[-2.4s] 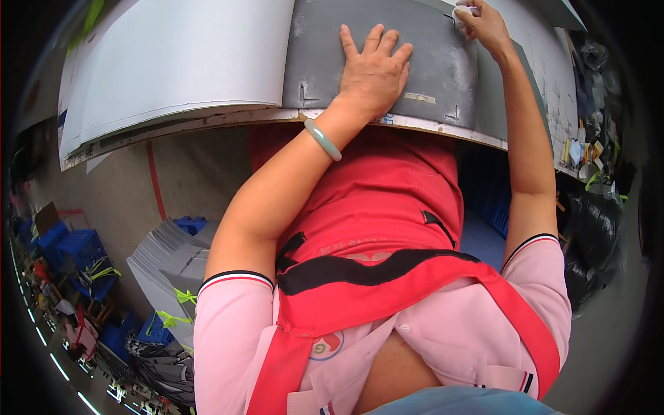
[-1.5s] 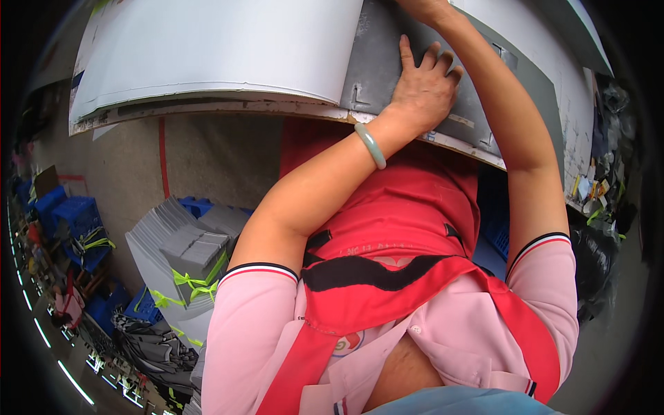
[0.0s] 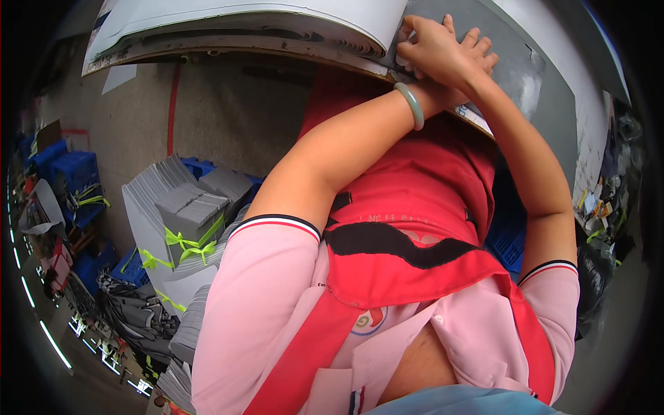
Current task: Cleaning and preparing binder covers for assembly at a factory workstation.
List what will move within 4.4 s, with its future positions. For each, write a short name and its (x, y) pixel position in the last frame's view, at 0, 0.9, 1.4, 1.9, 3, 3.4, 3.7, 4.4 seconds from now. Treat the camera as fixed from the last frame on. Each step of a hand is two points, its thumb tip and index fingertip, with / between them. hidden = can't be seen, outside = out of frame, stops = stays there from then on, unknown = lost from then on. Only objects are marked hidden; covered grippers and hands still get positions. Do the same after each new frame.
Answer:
dark gray slotted template: (477, 64) (477, 64) (477, 64) (479, 61) (544, 106) (559, 132) (547, 123) (559, 105)
white tailor's chalk: (405, 37) (463, 40) (532, 76) (526, 80) (611, 158) (607, 156) (601, 149) (604, 159)
gray cover sheet with white backing: (558, 130) (558, 130) (558, 130) (558, 130) (487, 105) (475, 105) (473, 103) (453, 70)
left hand: (487, 77)/(490, 55) (483, 72)/(488, 52) (481, 69)/(485, 55) (477, 66)/(488, 55) (466, 96)/(470, 91) (459, 99)/(460, 96) (460, 104)/(452, 98) (567, 152)/(576, 154)
right hand: (397, 48)/(397, 45) (459, 45)/(457, 37) (534, 72)/(531, 72) (526, 81)/(522, 78) (609, 167)/(611, 154) (609, 162)/(607, 158) (604, 153)/(602, 140) (601, 166)/(600, 150)

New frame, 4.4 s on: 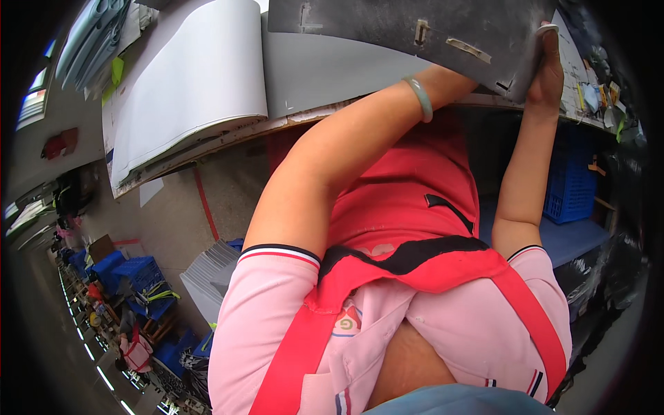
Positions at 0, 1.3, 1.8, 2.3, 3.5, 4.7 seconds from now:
dark gray slotted template: (425, 23) (375, 44) (365, 54) (360, 62) (361, 62) (366, 60)
white tailor's chalk: (547, 28) (449, 15) (444, 17) (436, 21) stops
gray cover sheet with white backing: (363, 71) (194, 104) stops
left hand: (497, 56)/(508, 50) (260, 109)/(258, 100) (318, 106)/(317, 93) (315, 108)/(309, 107) (314, 109)/(309, 105) (374, 58)/(373, 54)
right hand: (551, 38)/(537, 24) (449, 15)/(447, 19) (444, 17)/(445, 21) (438, 24)/(441, 29) stops

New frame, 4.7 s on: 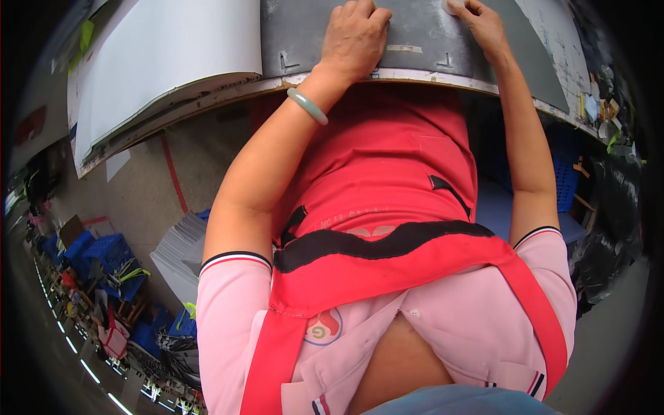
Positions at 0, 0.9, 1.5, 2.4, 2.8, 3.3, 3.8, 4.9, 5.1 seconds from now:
white tailor's chalk: (452, 5) (460, 57) outside outside outside outside outside (312, 43) (313, 50)
left hand: (386, 25)/(385, 20) (392, 27)/(393, 11) (386, 30)/(393, 12) (389, 31)/(394, 12) (392, 32)/(397, 14) (397, 33)/(397, 13) (395, 31)/(397, 11) (401, 33)/(396, 8) (403, 31)/(401, 9)
right hand: (451, 7)/(451, 9) (455, 61)/(454, 58) outside outside outside outside outside (300, 54)/(301, 38) (300, 55)/(305, 36)

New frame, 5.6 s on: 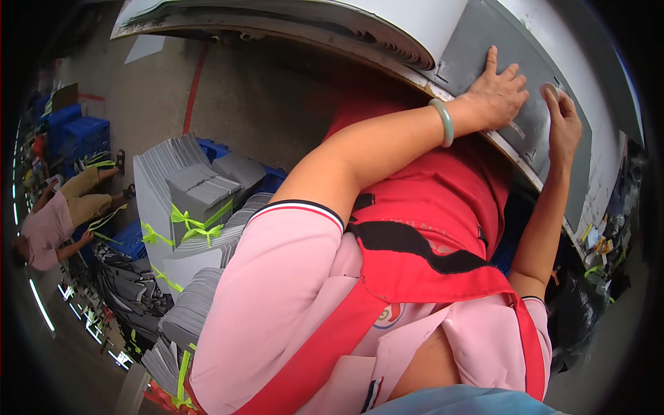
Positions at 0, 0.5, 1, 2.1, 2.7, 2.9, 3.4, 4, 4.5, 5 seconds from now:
dark gray slotted template: (500, 85) (500, 85) (593, 149) (611, 180) (607, 191) stops
white tailor's chalk: (549, 91) (561, 120) (605, 170) (606, 219) (601, 216) stops
small white cloth: (592, 248) (592, 248) (592, 248) (592, 248) (590, 242) (589, 239) (587, 236) (600, 236) (539, 151) (580, 149)
left hand: (518, 105)/(522, 93) (525, 108)/(531, 98) (496, 128)/(499, 126) (484, 126)/(499, 121) (475, 119)/(492, 113) (476, 120)/(493, 112) (478, 120)/(496, 113) (486, 124)/(515, 135) (482, 128)/(516, 140) (487, 134)/(516, 141)
right hand: (549, 90)/(547, 84) (563, 118)/(560, 113) (600, 166)/(597, 155) (604, 212)/(601, 210) (588, 239)/(593, 249) (589, 237)/(590, 241) (587, 239)/(588, 239) (599, 232)/(602, 239) (534, 143)/(530, 134) (571, 141)/(573, 129)

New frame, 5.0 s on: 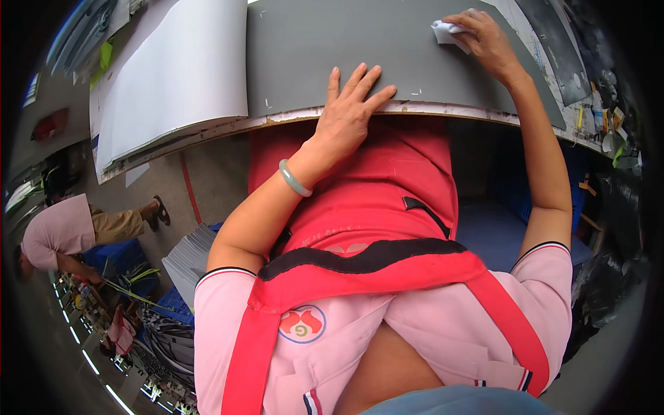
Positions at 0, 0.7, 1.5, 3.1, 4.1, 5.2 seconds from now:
small white cloth: (449, 31) (400, 18) (269, 9) (451, 29) (434, 70) (584, 115)
left hand: (361, 107)/(393, 88) (372, 106)/(394, 89) (381, 109)/(401, 91) (370, 106)/(392, 91) (360, 103)/(387, 88) (341, 103)/(373, 85)
right hand: (457, 32)/(447, 20) (408, 17)/(406, 7) outside (458, 33)/(453, 22) (439, 74)/(430, 64) (584, 117)/(587, 114)

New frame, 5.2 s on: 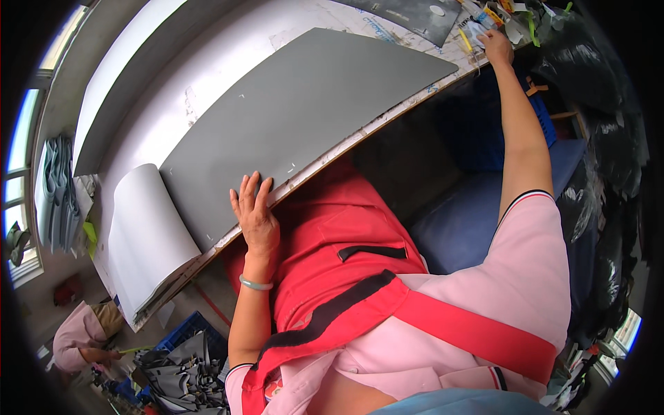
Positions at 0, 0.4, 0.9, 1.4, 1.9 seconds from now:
left hand: (258, 204)/(268, 178) (259, 200)/(269, 176) (265, 195)/(274, 170) (264, 202)/(272, 177) (274, 194)/(276, 172)
right hand: (479, 34)/(481, 28) (492, 48)/(467, 34) (437, 57)/(415, 75) (477, 28)/(488, 17) (472, 24)/(471, 15)

